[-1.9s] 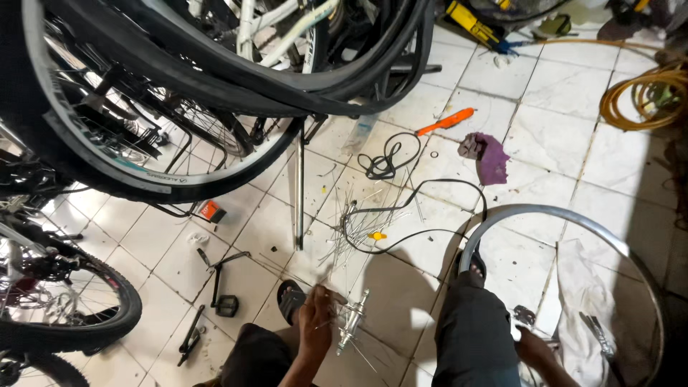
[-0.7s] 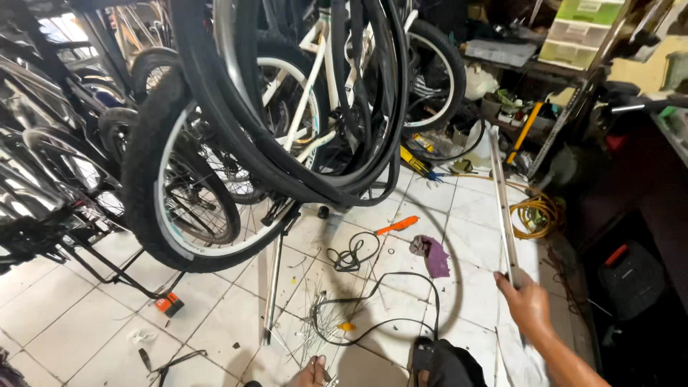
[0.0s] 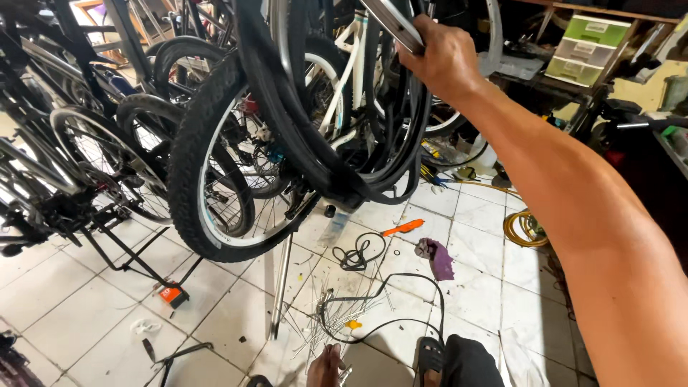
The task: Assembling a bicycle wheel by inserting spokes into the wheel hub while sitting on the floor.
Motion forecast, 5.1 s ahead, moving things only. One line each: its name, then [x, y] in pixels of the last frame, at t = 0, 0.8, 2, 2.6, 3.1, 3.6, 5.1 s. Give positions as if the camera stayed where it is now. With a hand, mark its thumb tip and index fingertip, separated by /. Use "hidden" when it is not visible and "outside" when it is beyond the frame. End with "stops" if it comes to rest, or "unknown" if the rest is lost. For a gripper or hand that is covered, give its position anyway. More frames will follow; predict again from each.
silver bicycle rim: [430, 27] [369, 99] [416, 159] stops
silver wheel hub with spokes: [343, 372] [328, 366] [404, 312] [397, 294] [386, 339] [380, 331] [357, 309]
left hand: [337, 347]/[339, 353] [322, 342]/[333, 369] [298, 248]/[305, 249] [221, 308]/[235, 308] [373, 330]/[371, 334] [363, 321]/[359, 322] [344, 302]/[348, 306]
right hand: [399, 52]/[408, 25] [363, 159]/[369, 130] [397, 332]/[414, 315] [394, 313]/[410, 294] [396, 353]/[401, 334] [395, 337]/[399, 322] [393, 232]/[394, 233]

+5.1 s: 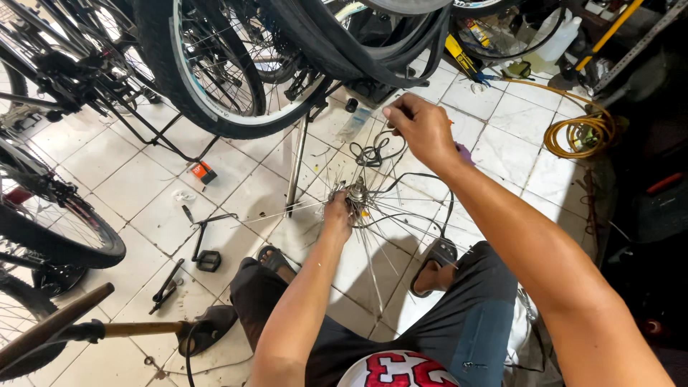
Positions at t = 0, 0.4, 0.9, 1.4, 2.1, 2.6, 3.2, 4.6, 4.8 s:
silver wheel hub with spokes: [357, 197] [359, 186] [361, 181] [364, 183] [378, 203] [386, 217] [383, 205] [372, 199] [372, 201]
left hand: [345, 188]/[349, 193] [347, 177]/[352, 180] [351, 170]/[353, 174] [351, 168]/[352, 175] [377, 182]/[373, 195] [395, 198]/[384, 203] [370, 209]/[367, 203] [363, 188]/[367, 188] [365, 190]/[368, 192]
right hand: [386, 112]/[388, 114] [381, 143]/[378, 130] [367, 158]/[368, 154] [384, 177]/[384, 162] [388, 180]/[389, 179] [392, 181]/[392, 191] [417, 178]/[409, 183] [389, 184]/[387, 177] [397, 192]/[391, 187]

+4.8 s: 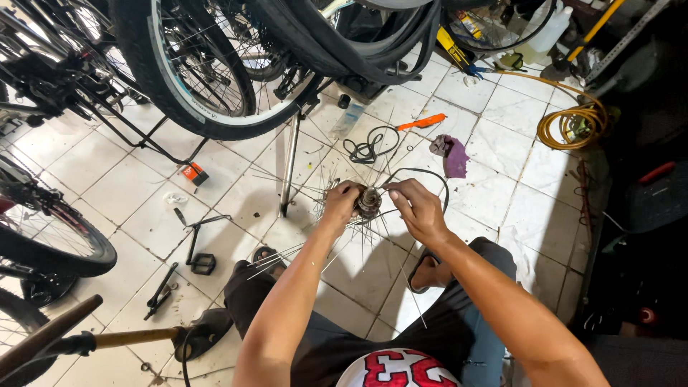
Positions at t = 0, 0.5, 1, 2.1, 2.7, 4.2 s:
silver wheel hub with spokes: [368, 201] [384, 220] [379, 212] [369, 207] [366, 204] [376, 215]
left hand: [360, 190]/[364, 191] [378, 212]/[379, 212] [375, 201]/[378, 199] [364, 196]/[366, 192] [359, 190]/[362, 187] [367, 203]/[370, 198]
right hand: [393, 192]/[386, 186] [380, 192]/[387, 202] [394, 184]/[395, 183] [379, 190]/[378, 184] [389, 215]/[385, 210] [379, 237]/[376, 238]

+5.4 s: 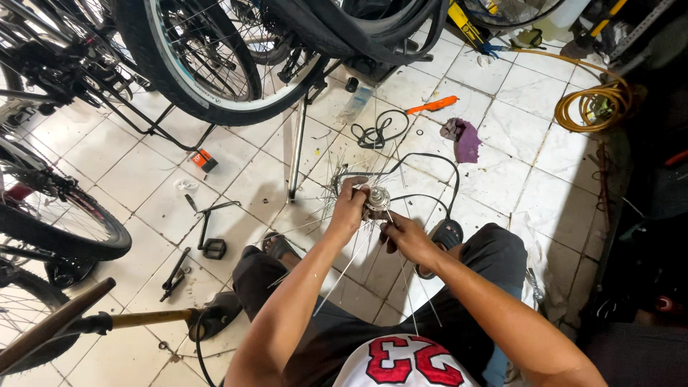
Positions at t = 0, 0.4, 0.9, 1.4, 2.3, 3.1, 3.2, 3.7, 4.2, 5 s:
silver wheel hub with spokes: [376, 202] [370, 206] [374, 203] [370, 202] [367, 217] [357, 190] [360, 190] [372, 184] [376, 180] [366, 212]
left hand: [364, 188]/[365, 181] [360, 191]/[364, 184] [368, 183]/[367, 180] [362, 192]/[360, 181] [361, 201]/[363, 204] [350, 173]/[355, 176] [351, 175]/[355, 179] [374, 168]/[372, 171] [371, 163]/[372, 172] [373, 177]/[372, 203]
right hand: [384, 226]/[377, 226] [408, 233]/[406, 232] [388, 248]/[383, 229] [375, 226]/[378, 222] [382, 248]/[381, 244] [376, 293]/[368, 288] [391, 259]/[383, 257] [391, 174]/[386, 155] [395, 171]/[386, 161] [392, 201]/[390, 211]

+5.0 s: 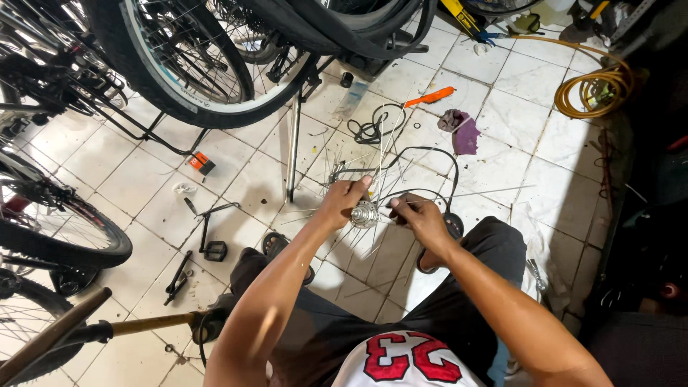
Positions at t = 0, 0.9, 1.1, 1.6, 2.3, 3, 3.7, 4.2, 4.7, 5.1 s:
silver wheel hub with spokes: [364, 213] [372, 226] [368, 228] [359, 223] [360, 240] [378, 243] [380, 221] [378, 194] stops
left hand: [370, 178]/[370, 203] [381, 190]/[370, 218] [381, 194]/[369, 220] [364, 190]/[355, 214] [373, 204]/[364, 232] [360, 193]/[372, 215] [380, 215]/[370, 210] [387, 196]/[377, 183] [377, 196]/[373, 184] [381, 199]/[370, 191]
right hand: [390, 200]/[389, 211] [380, 234]/[386, 228] [379, 233]/[388, 229] [415, 225]/[418, 219] [385, 234]/[379, 234] [401, 196]/[392, 216] [413, 198]/[405, 210] [380, 172]/[383, 169] [383, 177]/[379, 164] [394, 190]/[386, 185]

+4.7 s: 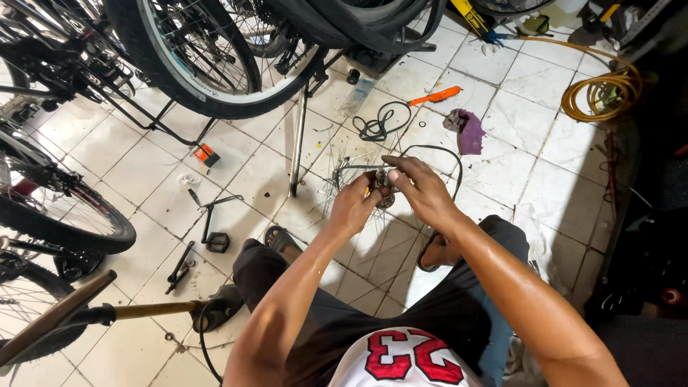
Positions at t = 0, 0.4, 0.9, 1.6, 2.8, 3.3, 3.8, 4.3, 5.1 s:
silver wheel hub with spokes: [382, 187] [379, 190] [378, 191] [394, 238] [384, 193] [368, 185] [368, 175] [370, 175] [373, 177]
left hand: [382, 190]/[378, 178] [385, 193]/[375, 185] [387, 195]/[375, 186] [396, 261]/[390, 244] [379, 187]/[375, 180] [353, 170]/[355, 170] [352, 154]/[360, 160] [364, 152]/[360, 153] [361, 159]/[361, 159]
right hand: [390, 169]/[385, 157] [400, 184]/[391, 179] [398, 220]/[376, 239] [419, 192]/[400, 185] [376, 162]/[367, 160] [380, 159]/[387, 146] [375, 178]/[382, 147] [380, 164]/[386, 160] [376, 179]/[384, 161]

